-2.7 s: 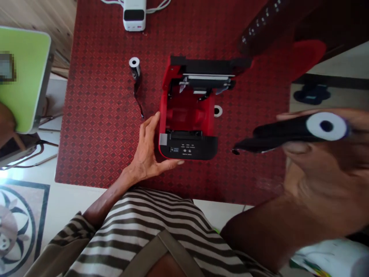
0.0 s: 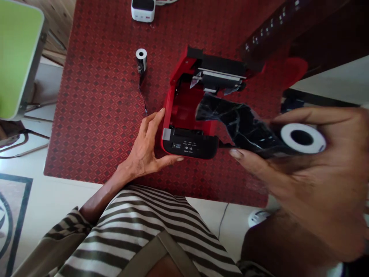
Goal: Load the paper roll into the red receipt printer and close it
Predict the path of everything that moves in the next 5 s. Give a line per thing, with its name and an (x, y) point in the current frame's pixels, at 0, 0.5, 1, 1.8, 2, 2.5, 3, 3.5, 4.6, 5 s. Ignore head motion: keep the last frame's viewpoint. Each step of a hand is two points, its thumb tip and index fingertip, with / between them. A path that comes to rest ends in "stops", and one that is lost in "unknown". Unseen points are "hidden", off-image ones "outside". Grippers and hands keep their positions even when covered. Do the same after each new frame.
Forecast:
red and black receipt printer: (196, 112) (196, 112) (196, 112) (196, 112) (196, 112) (196, 112) (196, 112) (196, 112) (204, 114) (199, 116)
paper roll with crinkled black wrap: hidden (254, 127) (217, 114) (190, 115) (189, 115) (186, 119) (189, 116) (190, 117) hidden hidden
left hand: (183, 164)/(166, 109) (186, 165)/(167, 110) (185, 163)/(167, 111) (184, 165)/(167, 109) (184, 165)/(167, 110) (181, 166)/(170, 107) (183, 144)/(180, 130) (184, 134)/(181, 123) (185, 143)/(201, 120) (183, 164)/(188, 127)

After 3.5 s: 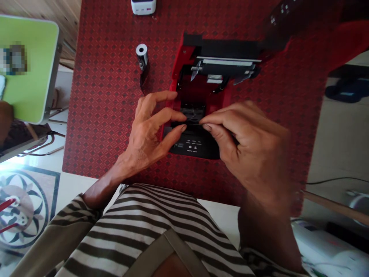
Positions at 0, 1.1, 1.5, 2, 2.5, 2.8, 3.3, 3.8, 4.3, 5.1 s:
red and black receipt printer: (202, 102) (206, 110) (202, 112) (203, 114) (201, 114) (201, 114) (200, 114) (199, 106) (201, 103) (201, 103)
paper roll with crinkled black wrap: (193, 114) hidden hidden hidden hidden hidden hidden (195, 115) (188, 115) (190, 106)
left hand: (187, 132)/(184, 120) (185, 142)/(203, 117) (186, 164)/(190, 124) (181, 154)/(185, 117) (173, 131)/(167, 106) (172, 129)/(166, 106) (171, 131)/(165, 104) (168, 131)/(164, 105) (170, 133)/(167, 107) (170, 133)/(166, 107)
right hand: (204, 121)/(192, 131) (206, 143)/(188, 133) (202, 143)/(201, 125) (211, 153)/(225, 132) (206, 161)/(223, 150) (206, 160)/(222, 148) (204, 159)/(221, 147) (228, 157)/(236, 143) (190, 113)/(188, 112) (183, 111)/(187, 109)

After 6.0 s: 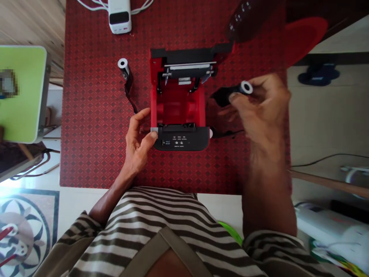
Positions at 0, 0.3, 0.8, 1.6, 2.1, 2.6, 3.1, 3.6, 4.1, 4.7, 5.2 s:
paper roll with smooth black wrap: (212, 133) (212, 133) (212, 133) (213, 134) (217, 121) (170, 112) (170, 113) (171, 116) (171, 115) (174, 116) hidden
paper roll with crinkled black wrap: (242, 90) (217, 103) (219, 97) stops
left hand: (155, 134)/(153, 111) (154, 133)/(153, 110) (155, 131)/(153, 111) (151, 136)/(148, 110) (155, 133)/(153, 112) (158, 133)/(153, 112) (157, 133)/(152, 112) (157, 133)/(152, 112) (156, 133)/(152, 112) (158, 120)/(144, 62) (158, 123)/(164, 113)
right hand: (221, 93)/(241, 91) (205, 106)/(213, 104) (207, 119)/(213, 105) (198, 138)/(194, 133) (213, 132)/(200, 111) (177, 113)/(172, 117) (174, 109)/(166, 115) (179, 124)/(172, 135) (181, 121)/(181, 133) (192, 127)/(180, 135) (195, 136)/(178, 139)

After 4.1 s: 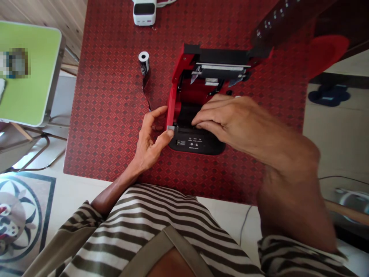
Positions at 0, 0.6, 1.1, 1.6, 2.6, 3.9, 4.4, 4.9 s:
red and black receipt printer: (199, 104) (199, 104) (201, 111) (199, 114) (197, 115) (200, 104) stops
paper roll with smooth black wrap: (189, 115) (193, 116) hidden hidden hidden (192, 107) stops
left hand: (171, 131)/(168, 109) (182, 117)/(180, 54) (179, 120)/(186, 110) (179, 154)/(178, 126) (172, 130)/(168, 109) stops
right hand: (196, 122)/(195, 134) (210, 129)/(197, 136) (212, 139)/(194, 140) (209, 140)/(218, 114) (211, 154)/(219, 133) (209, 104)/(198, 107) (202, 97)/(209, 95) (195, 122)/(192, 126)

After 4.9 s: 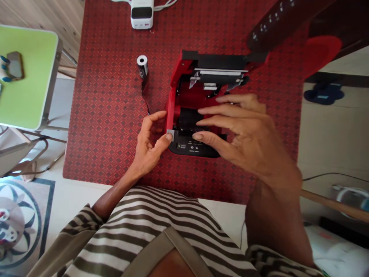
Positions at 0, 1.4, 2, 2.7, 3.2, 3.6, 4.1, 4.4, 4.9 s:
paper roll with smooth black wrap: (189, 119) (269, 129) (228, 135) (231, 134) stops
paper roll with crinkled black wrap: (237, 104) (237, 104) (237, 104) (236, 104) (248, 127) (194, 113) stops
left hand: (171, 134)/(166, 114) (171, 134)/(167, 115) (171, 133)/(167, 115) (170, 134)/(168, 115) (171, 134)/(167, 115) (172, 133)/(168, 117) (172, 134)/(168, 116) (173, 133)/(167, 116) (172, 118)/(166, 85)
right hand: (195, 126)/(192, 129) (241, 132)/(249, 128) (216, 142)/(212, 131) (216, 112)/(225, 105) (231, 142)/(233, 119) (203, 119)/(191, 117) (193, 111)/(184, 119) (206, 115)/(181, 114) (198, 128)/(183, 135)

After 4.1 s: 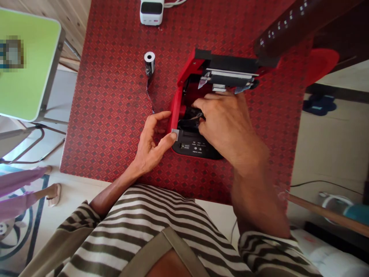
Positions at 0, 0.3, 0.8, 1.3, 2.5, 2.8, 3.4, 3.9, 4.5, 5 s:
red and black receipt printer: (206, 108) (206, 108) (206, 108) (207, 117) (202, 118) (201, 118) (203, 118) (203, 114) (205, 108) (205, 108)
paper roll with crinkled black wrap: (194, 115) (194, 117) (198, 115) (199, 125) hidden hidden hidden (194, 117) (194, 117) (189, 112)
left hand: (176, 133)/(172, 115) (176, 132)/(171, 115) (178, 117)/(174, 82) (195, 109)/(209, 99) (184, 153)/(189, 125) (173, 134)/(168, 112) (178, 132)/(172, 104) (178, 133)/(174, 105) (175, 135)/(173, 107) (175, 135)/(173, 107)
right hand: (197, 111)/(187, 119) (210, 116)/(185, 114) (202, 129)/(186, 135) (207, 142)/(188, 135) (217, 146)/(218, 125) (220, 157)/(244, 138) (218, 158)/(230, 137) (217, 158)/(224, 137) (202, 115)/(193, 111) (183, 105)/(182, 111)

